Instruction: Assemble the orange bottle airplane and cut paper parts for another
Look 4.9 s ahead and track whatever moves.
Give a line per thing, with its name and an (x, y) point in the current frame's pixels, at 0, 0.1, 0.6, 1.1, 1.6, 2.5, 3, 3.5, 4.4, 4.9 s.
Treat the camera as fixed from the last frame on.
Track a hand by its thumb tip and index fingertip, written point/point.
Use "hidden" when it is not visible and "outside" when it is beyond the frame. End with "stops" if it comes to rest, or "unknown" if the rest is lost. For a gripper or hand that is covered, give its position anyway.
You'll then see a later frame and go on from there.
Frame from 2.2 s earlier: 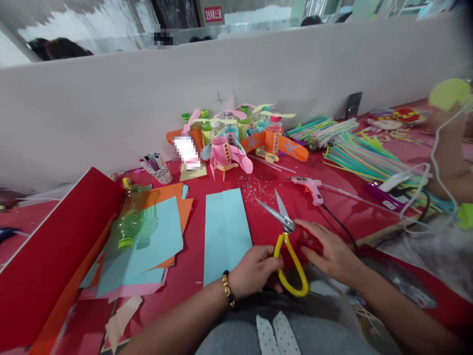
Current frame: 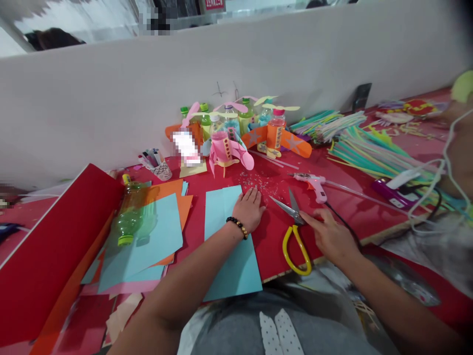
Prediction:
scissors with red and yellow handles: (298, 222) (296, 221) (292, 219) (290, 215) (295, 215) (312, 219) (421, 239) (359, 238) (292, 236) (300, 220)
left hand: (264, 206)/(260, 193) (264, 209)/(262, 196) (262, 215)/(261, 202) (262, 215)/(261, 202) (265, 206)/(265, 194) (276, 214)/(266, 196) (306, 231)/(293, 206) (244, 248)/(238, 254) (190, 280)/(194, 264) (191, 279)/(195, 265)
right hand: (319, 229)/(302, 215) (318, 229)/(300, 214) (310, 222)/(292, 211) (308, 219)/(291, 208) (314, 220)/(299, 208) (329, 225)/(317, 210) (420, 247)/(419, 225) unknown

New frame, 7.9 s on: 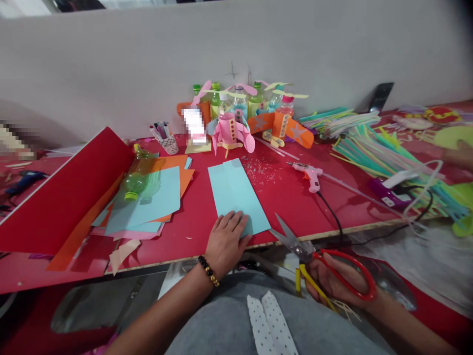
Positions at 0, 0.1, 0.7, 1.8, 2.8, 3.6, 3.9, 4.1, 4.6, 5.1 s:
scissors with red and yellow handles: (305, 253) (305, 253) (307, 255) (304, 252) (298, 243) (315, 256) (311, 248) (315, 253) (317, 250) (313, 246)
light blue paper sheet: (236, 197) (236, 197) (245, 193) (250, 195) (254, 197) (265, 214) (265, 214) (267, 217) (270, 220) (272, 230)
left hand: (248, 234)/(248, 217) (252, 234)/(251, 216) (271, 245)/(273, 221) (273, 256)/(279, 229) (272, 266)/(281, 238) (279, 236)/(276, 211) (280, 237)/(276, 211) (281, 241)/(279, 215) (282, 248)/(282, 220) (280, 255)/(284, 227)
right hand: (320, 252)/(313, 275) (320, 251)/(313, 277) (319, 253)/(304, 274) (320, 251)/(295, 265) (318, 240)/(291, 253) (336, 258)/(308, 270) (330, 248)/(302, 258) (334, 253)/(308, 266) (336, 250)/(307, 260) (333, 246)/(305, 254)

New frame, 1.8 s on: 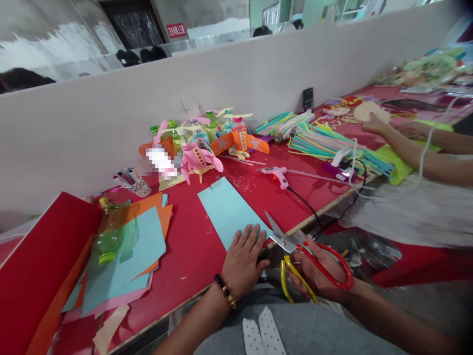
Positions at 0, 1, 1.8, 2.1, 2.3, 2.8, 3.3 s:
scissors with red and yellow handles: (293, 247) (285, 241) (302, 246) (296, 240) (302, 244) (302, 240) (297, 238)
light blue paper sheet: (231, 212) (235, 213) (250, 224) (251, 224) (253, 227) (256, 228) (260, 237)
left hand: (269, 262)/(266, 234) (271, 272)/(270, 242) (268, 240)/(259, 217) (269, 241)/(260, 218) (271, 245)/(263, 220) (274, 251)/(266, 224) (274, 258)/(269, 231)
right hand: (305, 240)/(288, 262) (299, 231)/(282, 252) (318, 241)/(300, 262) (311, 234)/(292, 253) (316, 238)/(299, 259) (316, 234)/(296, 254) (313, 231)/(293, 248)

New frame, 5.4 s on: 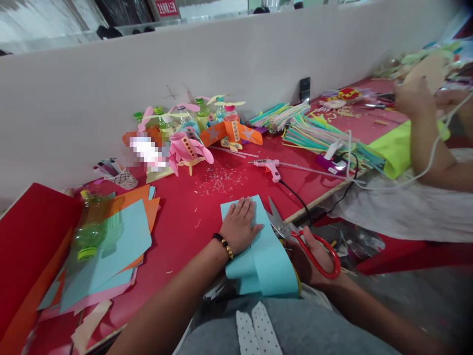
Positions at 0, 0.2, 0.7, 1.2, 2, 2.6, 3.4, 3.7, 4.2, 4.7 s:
scissors with red and yellow handles: (289, 233) (287, 231) (286, 233) (278, 224) (267, 212) (242, 191) stops
light blue paper sheet: hidden (255, 247) (257, 253) (256, 254) (220, 242) (216, 239) (208, 241) stops
narrow light blue paper strip: hidden hidden hidden hidden hidden (230, 230) (206, 204) (215, 187) (221, 184) (229, 192)

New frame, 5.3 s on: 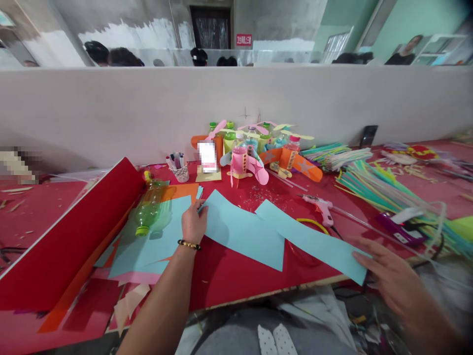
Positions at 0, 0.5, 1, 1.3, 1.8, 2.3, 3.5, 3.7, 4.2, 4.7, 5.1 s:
light blue paper sheet: (242, 230) (239, 201) (263, 201) (262, 194) (254, 196) (257, 191) stops
narrow light blue paper strip: (310, 240) (331, 289) (319, 291) (314, 288) (310, 286) (307, 285) (267, 255) (254, 240) (247, 236) stops
left hand: (206, 207)/(206, 203) (202, 203)/(200, 203) (226, 201)/(220, 198) (226, 198)/(221, 194) (216, 204)/(216, 199) (233, 207)/(232, 199) (242, 239)/(242, 227) (243, 222)/(237, 212) (233, 208)/(235, 210) (239, 217)/(237, 212) (238, 214)/(237, 212)
right hand: (350, 252)/(346, 240) (386, 292)/(366, 276) (376, 296)/(355, 280) (372, 295)/(350, 282) (365, 289)/(347, 279) (361, 291)/(343, 279) (284, 247)/(279, 240) (259, 226)/(260, 227) (242, 219)/(246, 222) (245, 215)/(249, 216) (245, 217)/(256, 225)

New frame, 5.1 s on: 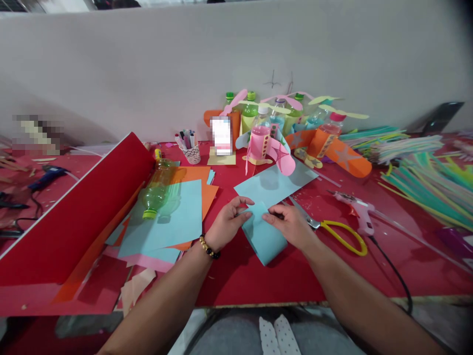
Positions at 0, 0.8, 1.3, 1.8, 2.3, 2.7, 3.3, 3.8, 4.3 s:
narrow light blue paper strip: (264, 234) (265, 232) (250, 214) (248, 207) (250, 205) (249, 212) (247, 207) (249, 213) (246, 211)
left hand: (254, 211)/(252, 206) (255, 213)/(252, 211) (236, 197)/(231, 199) (231, 195)/(227, 196) (231, 195)/(225, 197) (231, 194)/(224, 202) (227, 191)/(220, 202) (231, 193)/(221, 204) (226, 192)/(220, 199)
right hand: (262, 215)/(274, 225) (261, 217)/(272, 225) (260, 226)/(263, 228) (264, 217)/(268, 216) (274, 206)/(279, 212) (271, 208)/(278, 214) (264, 217)/(267, 224) (273, 205)/(280, 220) (263, 224)/(265, 218)

